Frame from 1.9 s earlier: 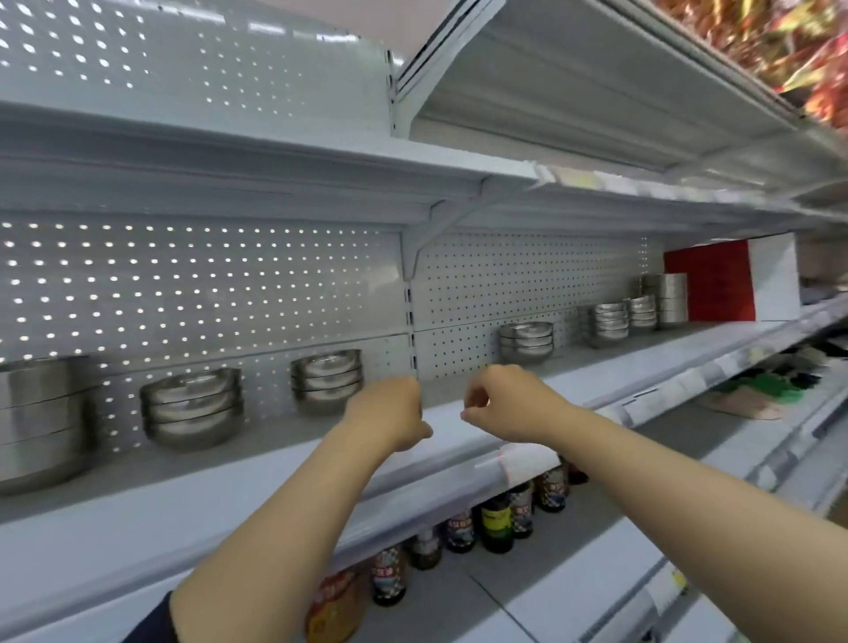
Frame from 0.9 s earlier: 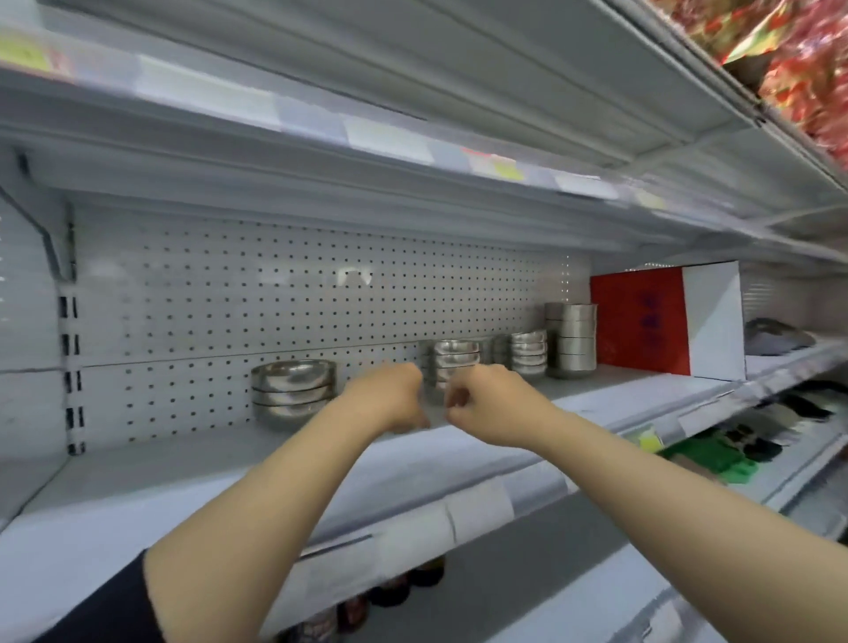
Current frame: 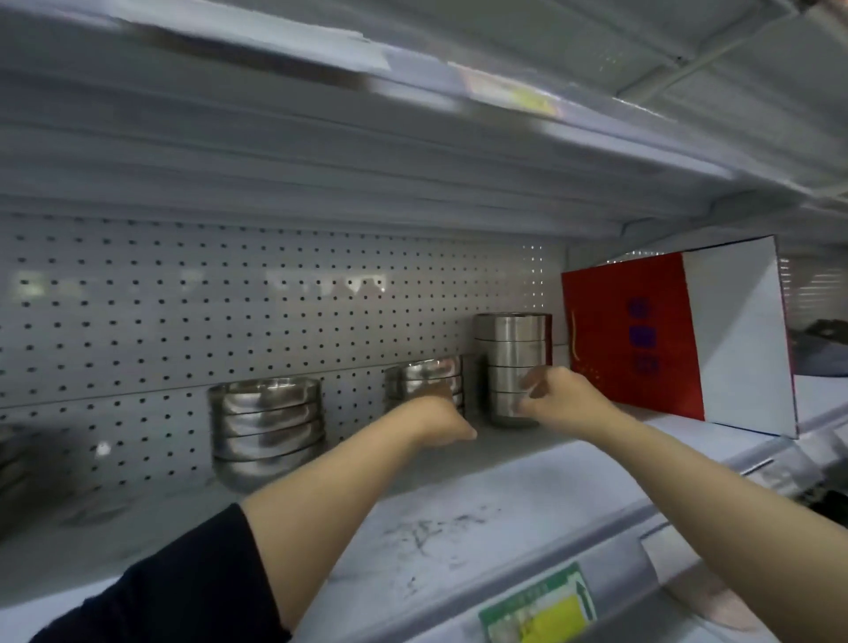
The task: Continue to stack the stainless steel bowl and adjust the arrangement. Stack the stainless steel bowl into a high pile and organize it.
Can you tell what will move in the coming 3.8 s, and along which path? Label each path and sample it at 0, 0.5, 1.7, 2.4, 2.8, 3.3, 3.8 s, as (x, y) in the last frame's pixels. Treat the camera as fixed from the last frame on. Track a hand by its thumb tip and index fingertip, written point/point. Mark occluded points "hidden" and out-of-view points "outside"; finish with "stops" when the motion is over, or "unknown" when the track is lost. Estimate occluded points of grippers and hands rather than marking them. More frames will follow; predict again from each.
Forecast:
tall stack of four straight-sided steel bowls: (515, 367) (517, 368) (544, 361) (536, 355) stops
left hand: (478, 428)/(450, 410) (514, 417)/(492, 399) (546, 414)/(512, 390) (527, 414)/(520, 406) (366, 469)/(355, 463) outside unknown
right hand: (510, 403)/(518, 388) (520, 367)/(538, 339) (556, 361)/(557, 336) (555, 338)/(564, 332) (388, 450)/(391, 443) outside unknown

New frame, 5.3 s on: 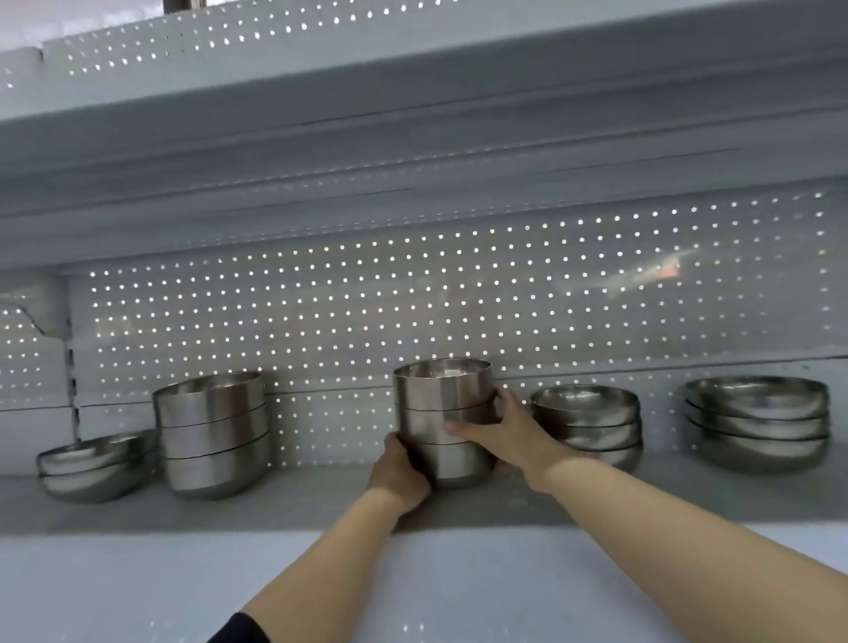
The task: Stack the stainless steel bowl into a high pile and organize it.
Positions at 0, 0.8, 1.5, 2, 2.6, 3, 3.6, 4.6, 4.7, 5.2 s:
stack of three large steel bowls: (445, 420) (798, 339) hidden outside outside outside outside stops
left hand: (418, 484)/(405, 444) (782, 456)/(714, 373) outside outside outside outside outside outside outside outside
right hand: (440, 427)/(474, 391) outside unknown

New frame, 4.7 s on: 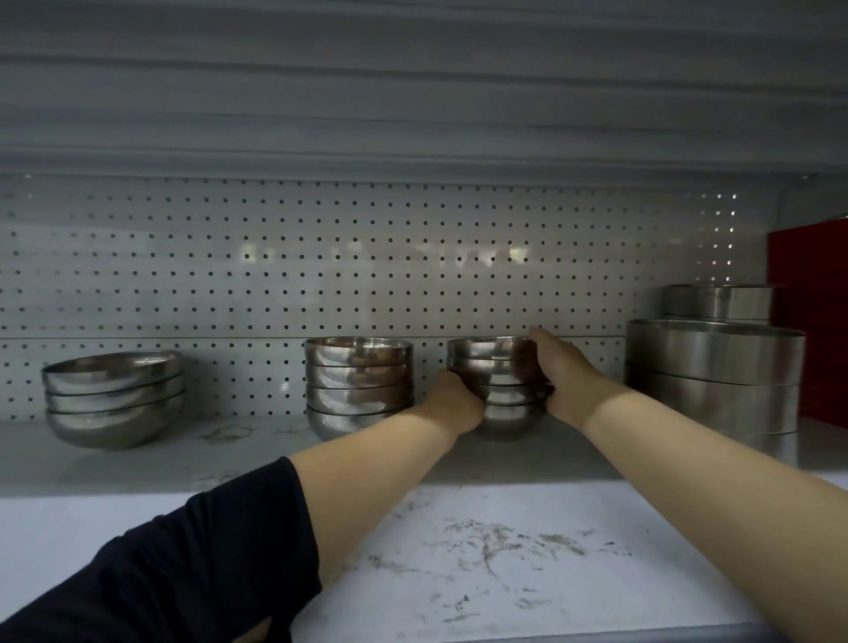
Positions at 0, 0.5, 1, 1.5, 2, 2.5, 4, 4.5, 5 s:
stack of three large steel bowls: (716, 391) (716, 391) (708, 405) (627, 356) (622, 370) (614, 369) (579, 360) (579, 360) hidden
stack of four small rounded steel bowls: (496, 386) (482, 384) (482, 384) (482, 384) (482, 384) (482, 384) (379, 387) (350, 381) (350, 381)
left hand: (479, 399)/(478, 388) (620, 449)/(601, 423) (686, 483)/(632, 429) (629, 431)/(591, 381) (614, 435)/(577, 396) (592, 421)/(572, 397) (340, 422)/(338, 416) (247, 427)/(256, 422) outside
right hand: (526, 331)/(515, 351) (696, 342)/(689, 321) (769, 452)/(744, 392) (659, 368)/(649, 333) (637, 373)/(646, 350) (619, 377)/(636, 348) (382, 397)/(404, 367) (322, 467)/(344, 457) outside

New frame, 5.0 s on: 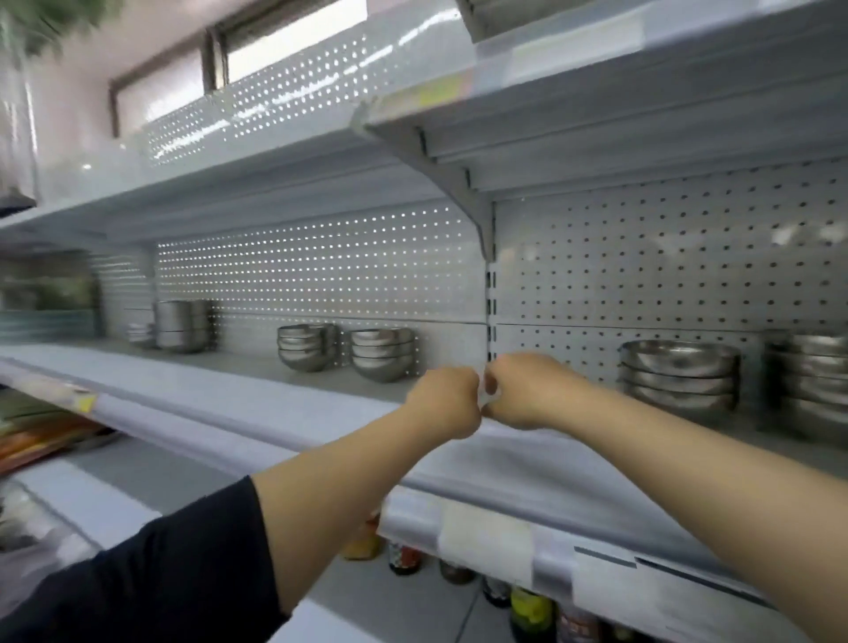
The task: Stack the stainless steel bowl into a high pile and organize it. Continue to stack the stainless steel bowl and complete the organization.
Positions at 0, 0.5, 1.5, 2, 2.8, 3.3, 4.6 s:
stack of three large steel bowls: (180, 325) (180, 325) (180, 325) (178, 325) (184, 311) (231, 311) outside
left hand: (463, 401)/(473, 392) (226, 362)/(244, 357) (148, 320)/(159, 311) (165, 336)/(169, 326) (172, 340)/(176, 322) (207, 351)/(221, 325) outside
right hand: (485, 401)/(486, 392) (259, 364)/(264, 362) (166, 322)/(183, 326) (162, 303)/(188, 314) (166, 283)/(173, 301) (191, 271)/(215, 296) outside

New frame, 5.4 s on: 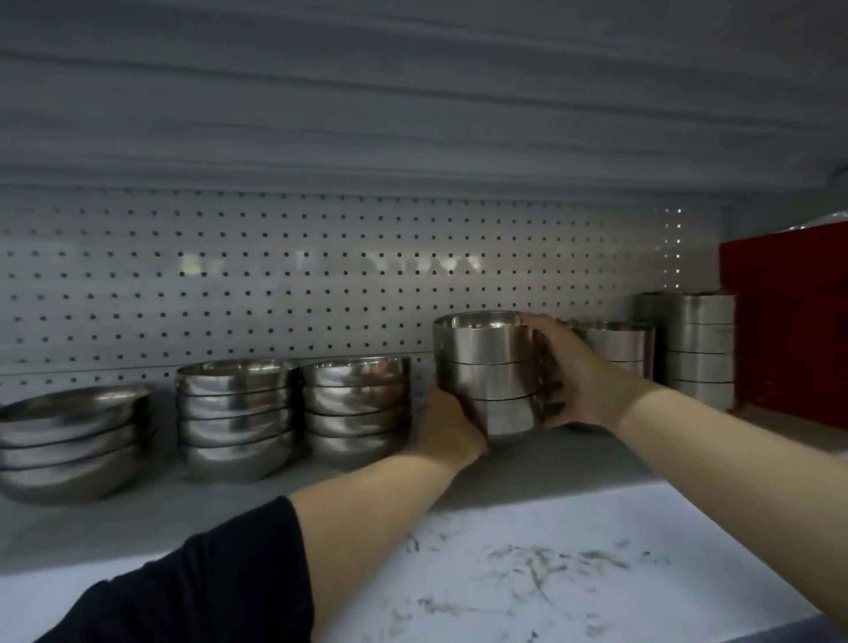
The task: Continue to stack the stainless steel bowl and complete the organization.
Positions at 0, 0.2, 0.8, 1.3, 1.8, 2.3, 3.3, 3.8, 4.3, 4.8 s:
stack of four small rounded steel bowls: (237, 419) (237, 419) (237, 419) (237, 419) (237, 419) (237, 419) (237, 419) (231, 418) (228, 419) (198, 421)
stack of three shallow steel bowls: (72, 444) (72, 444) (72, 444) (72, 444) (72, 444) (63, 442) outside stops
left hand: (492, 452)/(446, 390) (481, 456)/(447, 397) (485, 443)/(464, 404) (291, 398)/(305, 400) outside outside/(8, 491) outside (182, 456)/(209, 445) (172, 462)/(193, 455) (150, 453)/(169, 452)
right hand: (509, 318)/(504, 349) (510, 328)/(504, 358) (511, 341)/(518, 350) (289, 388)/(297, 383) (61, 460)/(142, 415) (37, 463)/(77, 417) (22, 360)/(114, 289) (210, 431)/(278, 370) (188, 402)/(286, 363) (185, 419)/(210, 392)

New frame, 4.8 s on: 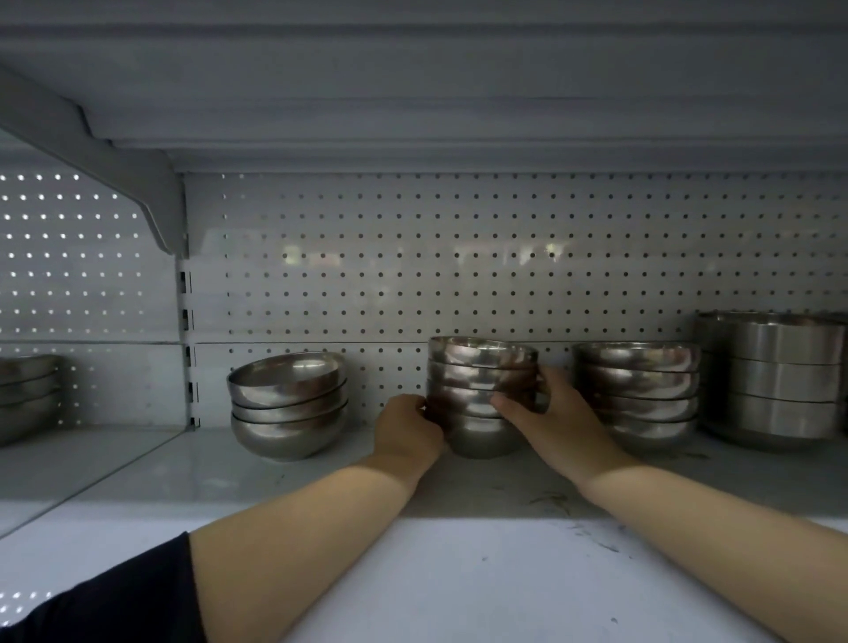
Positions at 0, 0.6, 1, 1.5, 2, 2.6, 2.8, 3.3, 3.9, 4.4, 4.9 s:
stack of four small rounded steel bowls: (482, 395) (456, 393) stops
left hand: (428, 422)/(442, 423) (411, 388)/(419, 393) (504, 324)/(508, 307) (642, 440)/(654, 435) (618, 444)/(612, 413) (627, 435)/(626, 376) (622, 438)/(584, 378) (586, 443)/(602, 442) (587, 436)/(584, 426) (380, 370)/(375, 334) (428, 412)/(442, 410)
right hand: (489, 392)/(505, 368) (531, 353)/(531, 327) (690, 301)/(696, 285) (680, 355)/(669, 329) (679, 359)/(677, 335) (680, 346)/(686, 351) (680, 344)/(682, 348) (661, 416)/(661, 394) (667, 413)/(684, 406) (521, 356)/(505, 332) (462, 383)/(466, 382)

